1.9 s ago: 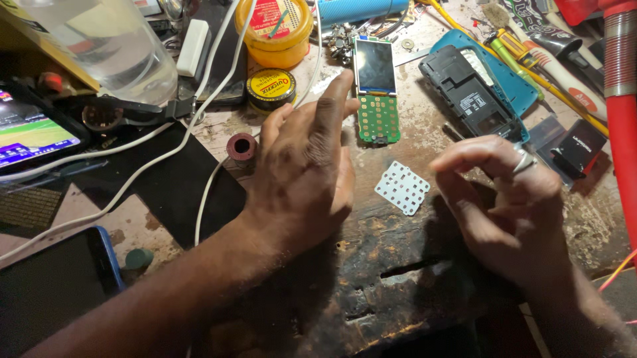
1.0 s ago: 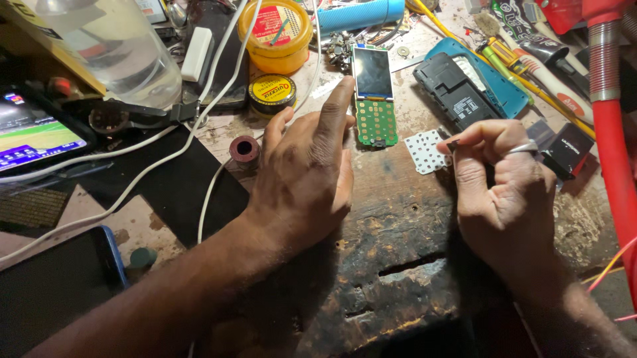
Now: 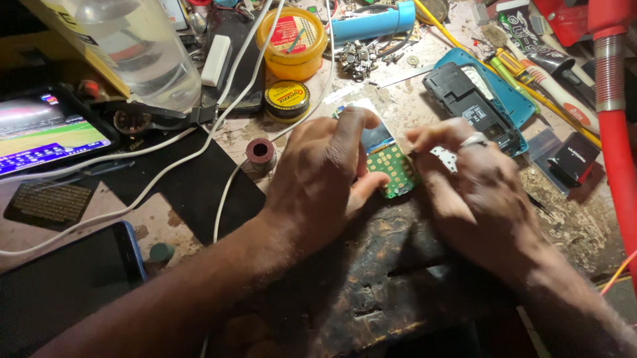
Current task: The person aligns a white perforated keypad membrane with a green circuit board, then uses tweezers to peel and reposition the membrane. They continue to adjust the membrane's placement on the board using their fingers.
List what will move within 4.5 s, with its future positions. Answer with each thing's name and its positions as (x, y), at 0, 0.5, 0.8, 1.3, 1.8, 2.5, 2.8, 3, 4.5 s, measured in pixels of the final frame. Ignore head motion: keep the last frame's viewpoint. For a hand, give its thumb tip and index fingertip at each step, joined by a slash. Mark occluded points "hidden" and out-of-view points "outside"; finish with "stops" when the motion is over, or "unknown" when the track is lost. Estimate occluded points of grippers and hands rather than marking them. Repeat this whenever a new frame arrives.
green phone circuit board with screen: (377, 149) (374, 155) (374, 160) (377, 178) (378, 178) (384, 174) stops
small dark scraping blade: (417, 147) (436, 165) (433, 170) (429, 179) (424, 186) (393, 184) (388, 193) stops
left hand: (380, 182)/(374, 121) (339, 157)/(405, 54) (354, 181)/(408, 78) (361, 201)/(384, 65) (361, 199)/(384, 71) (370, 199)/(393, 68) stops
right hand: (429, 165)/(424, 151) (449, 185)/(452, 161) (448, 186)/(447, 175) (442, 186)/(445, 181) (437, 192)/(440, 180) (412, 196)/(413, 188) (402, 198)/(405, 188) (402, 198)/(404, 186) (399, 200)/(403, 191)

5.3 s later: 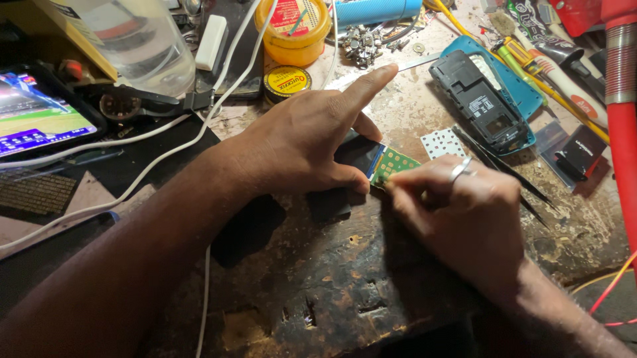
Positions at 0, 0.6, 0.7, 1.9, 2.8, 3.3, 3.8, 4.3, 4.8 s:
small dark scraping blade: (381, 181) (390, 179) (400, 175) (419, 198) (417, 196) (416, 196) (414, 195) stops
left hand: (366, 193)/(393, 59) (367, 193)/(396, 61) (366, 194)/(396, 62) (373, 202)/(404, 72) (373, 202)/(402, 73) (370, 200)/(400, 74) (367, 200)/(397, 75) stops
right hand: (394, 189)/(398, 181) (411, 187)/(412, 175) (418, 179)/(421, 171) (438, 217)/(436, 194) (440, 213)/(431, 196) (438, 213)/(430, 197) (433, 211)/(426, 196) stops

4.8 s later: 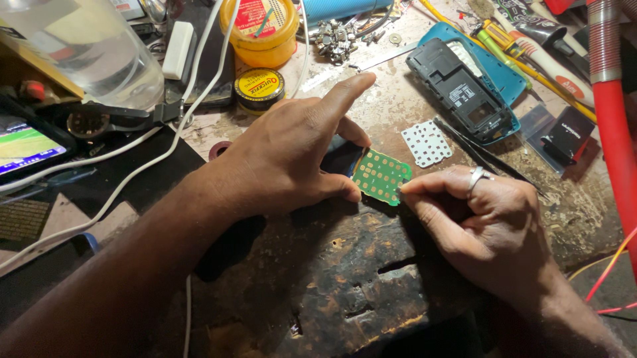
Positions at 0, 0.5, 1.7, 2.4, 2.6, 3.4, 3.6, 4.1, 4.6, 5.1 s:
small dark scraping blade: (399, 191) (398, 192) hidden (395, 192) (395, 194) hidden hidden hidden hidden (414, 193)
left hand: (352, 199)/(369, 72) (351, 199)/(370, 72) (351, 200)/(371, 74) (353, 198)/(373, 71) (353, 198)/(372, 71) (353, 196)/(373, 71) (355, 196)/(375, 72) (360, 197)/(381, 71) stops
right hand: (416, 200)/(411, 188) (416, 204)/(410, 192) (429, 215)/(426, 197) (415, 206)/(410, 189) (413, 208)/(410, 191) (409, 201)/(410, 192) (403, 204)/(404, 194) (414, 198)/(409, 183) (443, 186)/(466, 133) (433, 211)/(429, 186)

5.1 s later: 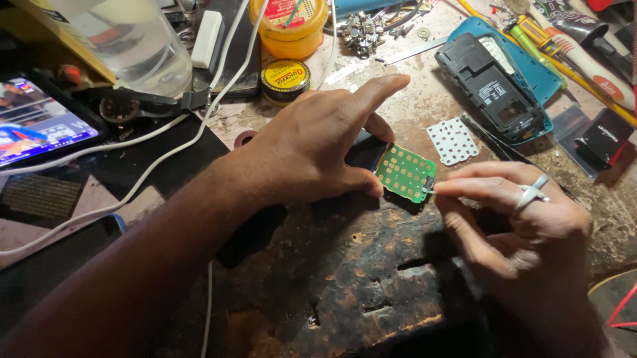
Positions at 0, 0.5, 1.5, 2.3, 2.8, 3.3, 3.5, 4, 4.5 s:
right hand: (449, 209)/(446, 184) (440, 209)/(440, 188) (442, 211)/(442, 191) (440, 216)/(438, 196) (455, 203)/(451, 187) (448, 221)/(448, 216) (465, 206)/(462, 191) (455, 212)/(445, 189) (452, 208)/(443, 188)

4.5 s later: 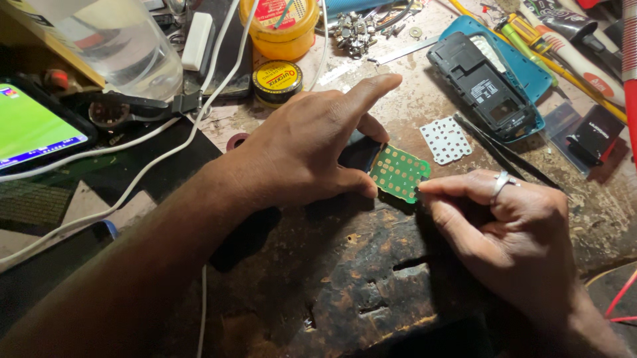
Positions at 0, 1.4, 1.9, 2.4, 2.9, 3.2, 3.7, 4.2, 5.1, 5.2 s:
small dark scraping blade: (416, 190) (436, 171) (422, 196) (419, 192) (415, 195) (418, 192) (419, 192) (417, 198) (434, 194) (431, 193)
right hand: (437, 205)/(428, 186) (449, 190)/(450, 168) (440, 212)/(436, 192) (433, 208)/(432, 190) (432, 211)/(430, 194) (433, 208)/(432, 192) (435, 208)/(433, 193) (436, 216)/(432, 204) (447, 205)/(450, 200) (445, 208)/(447, 195)

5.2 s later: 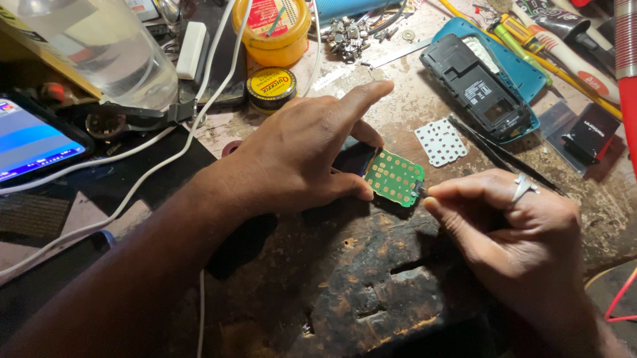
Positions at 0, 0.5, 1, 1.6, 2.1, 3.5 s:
right hand: (437, 207)/(438, 194) (436, 218)/(431, 195) (430, 211)/(431, 192) (431, 212)/(430, 195) (432, 211)/(430, 192) (432, 214)/(425, 197)

